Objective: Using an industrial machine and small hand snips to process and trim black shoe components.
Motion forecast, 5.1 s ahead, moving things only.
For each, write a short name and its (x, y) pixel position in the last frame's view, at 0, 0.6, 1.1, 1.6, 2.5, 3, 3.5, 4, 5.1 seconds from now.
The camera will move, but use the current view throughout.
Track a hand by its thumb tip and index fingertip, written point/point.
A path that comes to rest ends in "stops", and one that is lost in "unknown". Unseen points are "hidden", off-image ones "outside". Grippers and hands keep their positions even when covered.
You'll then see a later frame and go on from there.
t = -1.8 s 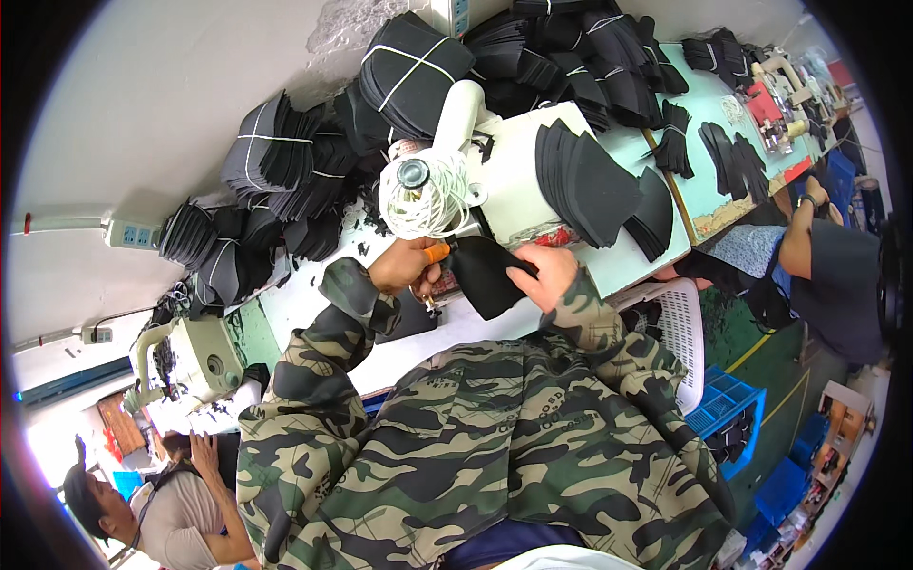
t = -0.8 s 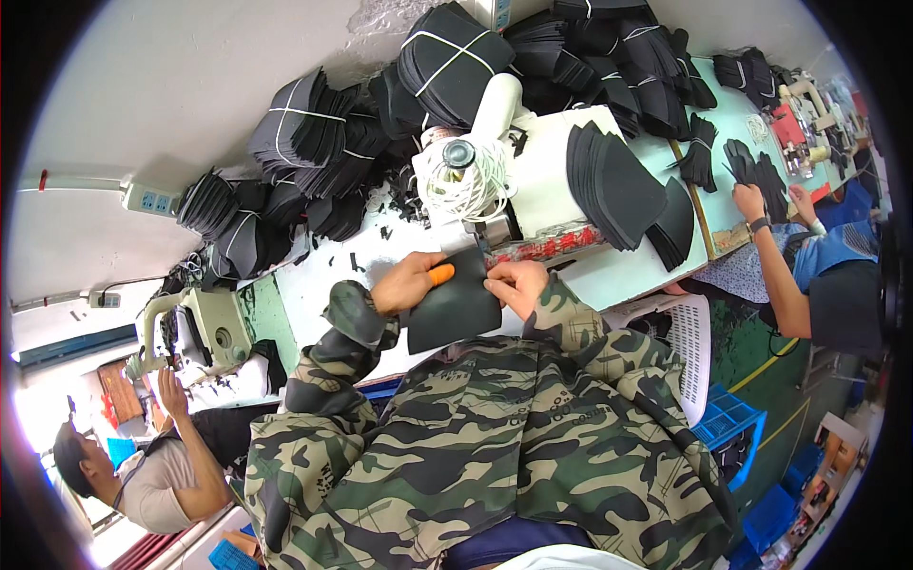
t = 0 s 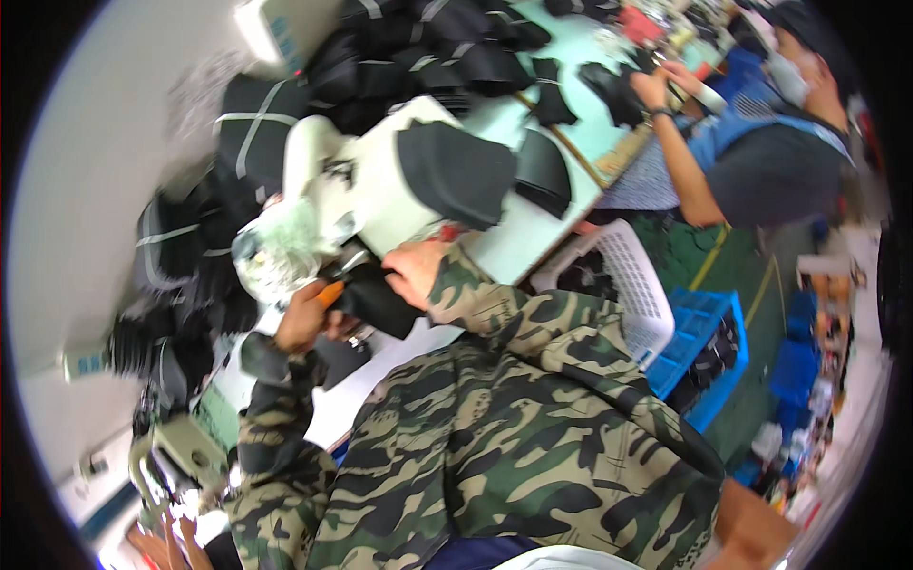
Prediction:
black shoe piece: (378, 298) (462, 162) (475, 168) (475, 168) (475, 168) hidden hidden hidden hidden
black shoe piece: (342, 361) (342, 361) (359, 382) (357, 336) (401, 280) (467, 171) (467, 171) (467, 171) hidden
black shoe piece: hidden hidden hidden hidden (336, 357) (342, 355) (357, 340) (369, 303) (474, 170)
black shoe piece: hidden hidden hidden hidden hidden hidden hidden (343, 363) (361, 377)
left hand: (337, 285)/(345, 294) (319, 337)/(301, 325) (343, 360)/(346, 365) (335, 306)/(341, 312) (318, 277)/(329, 286) (323, 344)/(313, 337) (342, 302)/(344, 314) (345, 282)/(354, 293) (358, 351)/(355, 353)
right hand: (392, 281)/(393, 267) (502, 167)/(497, 157) (405, 328)/(403, 310) (382, 286)/(383, 279) (438, 276)/(440, 267) (430, 277)/(426, 259) (381, 308)/(388, 303) (383, 272)/(385, 258) (390, 338)/(392, 326)

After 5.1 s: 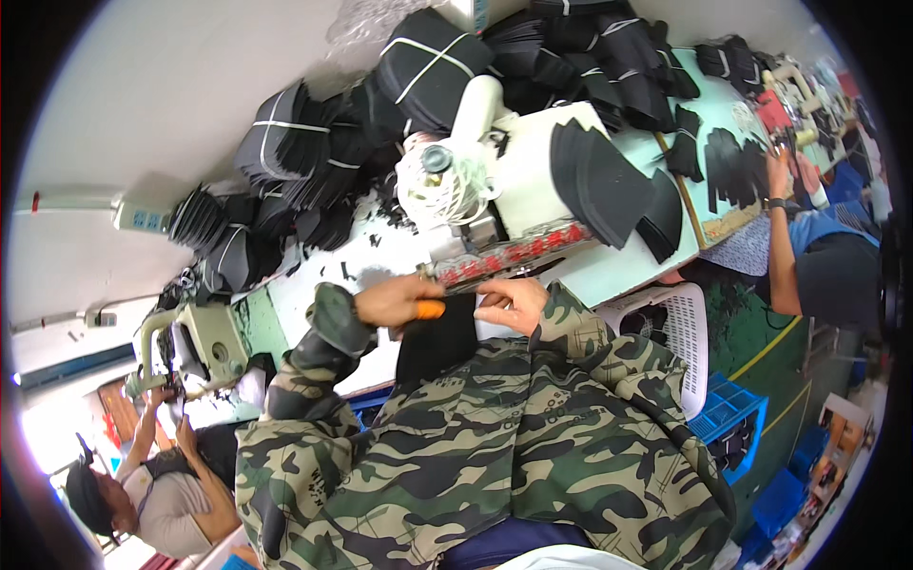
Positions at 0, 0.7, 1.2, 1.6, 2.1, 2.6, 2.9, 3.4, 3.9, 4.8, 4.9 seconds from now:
black shoe piece: (437, 336) (468, 275) (511, 266) (613, 184) (613, 184) (613, 184) (613, 184) hidden hidden hidden hidden
black shoe piece: hidden (422, 317) (422, 317) (421, 312) (440, 319) (455, 285) (479, 271) (613, 188) (602, 185) stops
black shoe piece: hidden hidden hidden hidden hidden hidden (419, 317) (418, 307) (433, 309) (456, 288) (469, 274)
left hand: (440, 311)/(434, 312) (460, 245)/(459, 257) (425, 224)/(435, 234) (408, 298)/(398, 282) (442, 286)/(444, 292) (452, 248)/(456, 258) (456, 244)/(462, 256) (412, 265)/(399, 263) (433, 308)/(425, 296) (450, 255)/(458, 259) (462, 248)/(467, 256)
right hand: (482, 310)/(484, 300) (492, 246)/(494, 220) (537, 270)/(538, 259) (575, 228)/(580, 211) (466, 298)/(473, 295) (499, 251)/(497, 226) (506, 251)/(507, 244) (666, 200)/(667, 184) (532, 287)/(529, 274) (497, 247)/(499, 228) (494, 248)/(496, 222)

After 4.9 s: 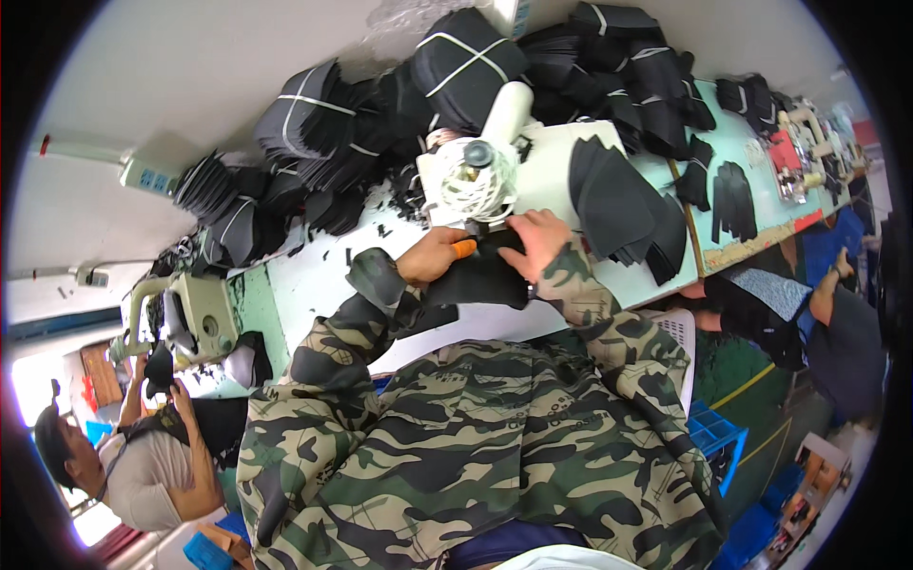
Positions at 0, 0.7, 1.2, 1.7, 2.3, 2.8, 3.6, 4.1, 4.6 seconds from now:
black shoe piece: (479, 272) (627, 203) (625, 200) (625, 200) (625, 200) (625, 200) hidden hidden hidden
black shoe piece: (425, 319) (425, 319) (423, 316) (461, 302) (456, 295) (487, 272) (616, 204) hidden hidden
stack of black shoe pieces: (611, 199) (611, 199) (611, 199) (611, 199) (611, 199) (611, 199) (611, 199) (625, 181) (566, 202)
left hand: (476, 246)/(478, 255) (418, 260)/(403, 254) (414, 307)/(410, 295) (457, 262)/(457, 270) (459, 259)/(456, 269) (463, 245)/(469, 257) (555, 265)/(537, 227) (607, 215)/(587, 186) (557, 232)/(556, 189)
right hand: (508, 250)/(513, 225) (658, 227)/(663, 213) (505, 309)/(507, 292) (488, 282)/(492, 283) (517, 253)/(520, 252) (509, 251)/(511, 243) (639, 192)/(648, 172) (643, 178)/(628, 171) (567, 226)/(571, 174)

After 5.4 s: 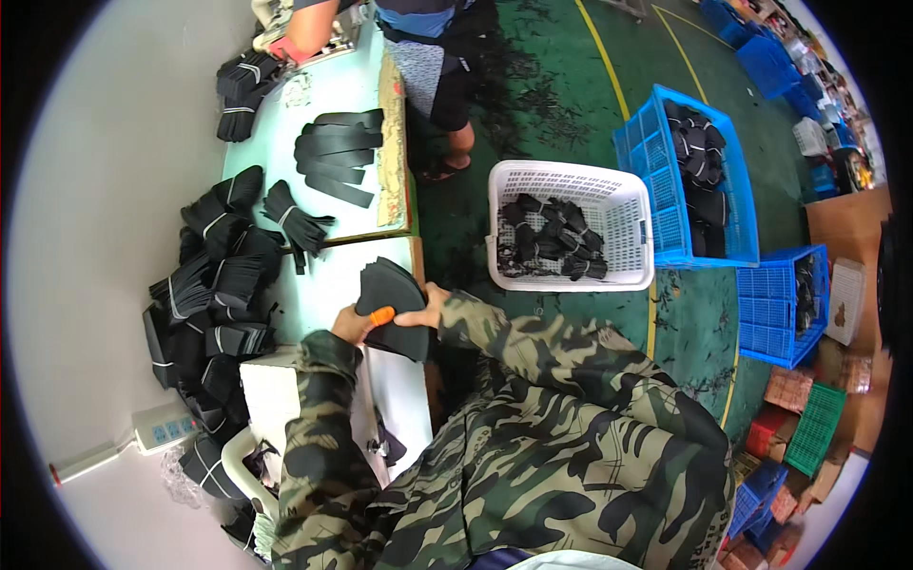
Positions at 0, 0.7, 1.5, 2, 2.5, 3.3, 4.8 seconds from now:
stack of black shoe pieces: (392, 306) (421, 449) (388, 539) (409, 562) (440, 533) (444, 482) (552, 488)
white elastic band: hidden hidden hidden hidden hidden (357, 468) (537, 469)
left hand: (388, 307)/(385, 301) (439, 458)/(407, 431) (386, 526)/(373, 501) (329, 455)/(326, 455) (346, 490)/(346, 487) (361, 475)/(361, 476) (564, 480)/(549, 460)
right hand: (402, 323)/(427, 292) (450, 447)/(415, 415) (411, 507)/(363, 519) (427, 537)/(388, 505) (466, 494)/(419, 478) (469, 440)/(419, 422) (529, 464)/(529, 457)

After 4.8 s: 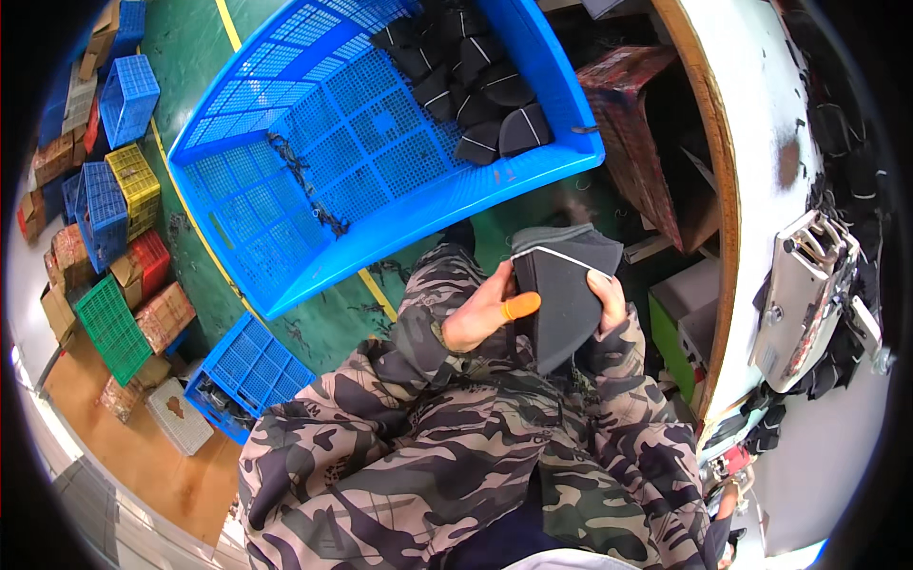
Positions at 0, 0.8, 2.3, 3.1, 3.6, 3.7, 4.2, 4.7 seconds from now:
stack of black shoe pieces: (562, 291) (612, 305) (454, 254) (431, 172) (445, 165) (443, 168) (459, 162) hidden
white elastic band: (562, 256) (614, 300) (458, 245) (434, 167) (452, 163) (450, 166) (459, 162) hidden
left hand: (532, 298)/(532, 260) (571, 293)/(565, 265) (472, 355)/(483, 290) (428, 169)/(422, 165) (448, 167)/(438, 156) (450, 169)/(440, 158) (439, 187)/(426, 179) (649, 229)/(655, 219)
right hand: (591, 278)/(573, 258) (635, 289)/(624, 274) (502, 258)/(480, 224) (610, 148)/(624, 119) (615, 147)/(629, 117) (615, 147)/(630, 116) (589, 143)/(598, 115) (686, 325)/(684, 314)

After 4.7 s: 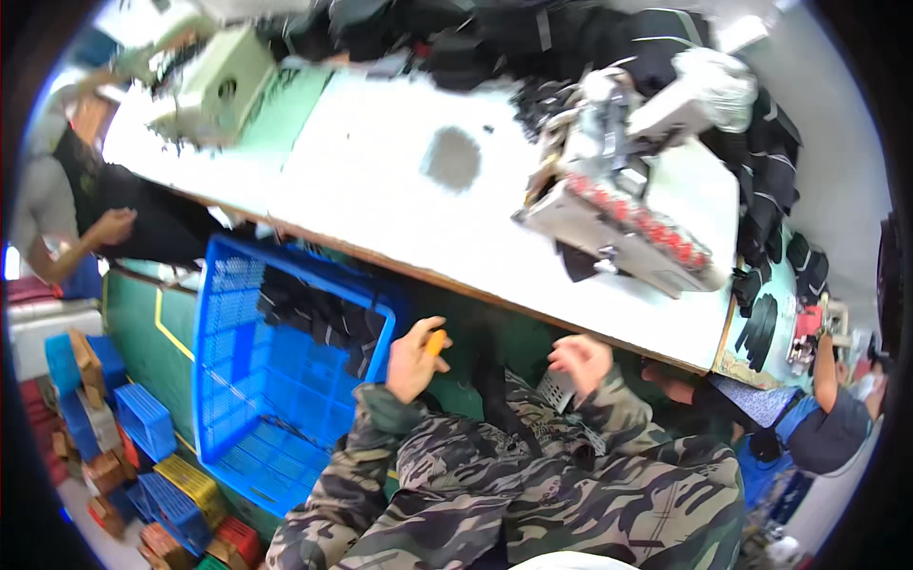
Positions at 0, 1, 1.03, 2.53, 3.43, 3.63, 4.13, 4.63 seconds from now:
left hand: (436, 335)/(440, 322) (525, 164)/(536, 190) (526, 167)/(536, 192) (477, 147)/(490, 152) (557, 171)/(571, 182) (572, 169)/(585, 186) (580, 171)/(593, 193) (579, 185)/(588, 208)
right hand: (556, 350)/(555, 340) (634, 197)/(641, 204) (639, 197)/(643, 201) (585, 372)/(579, 375) (538, 406)/(535, 413) (544, 403)/(541, 409) (544, 400)/(542, 406) (624, 280)/(638, 271)

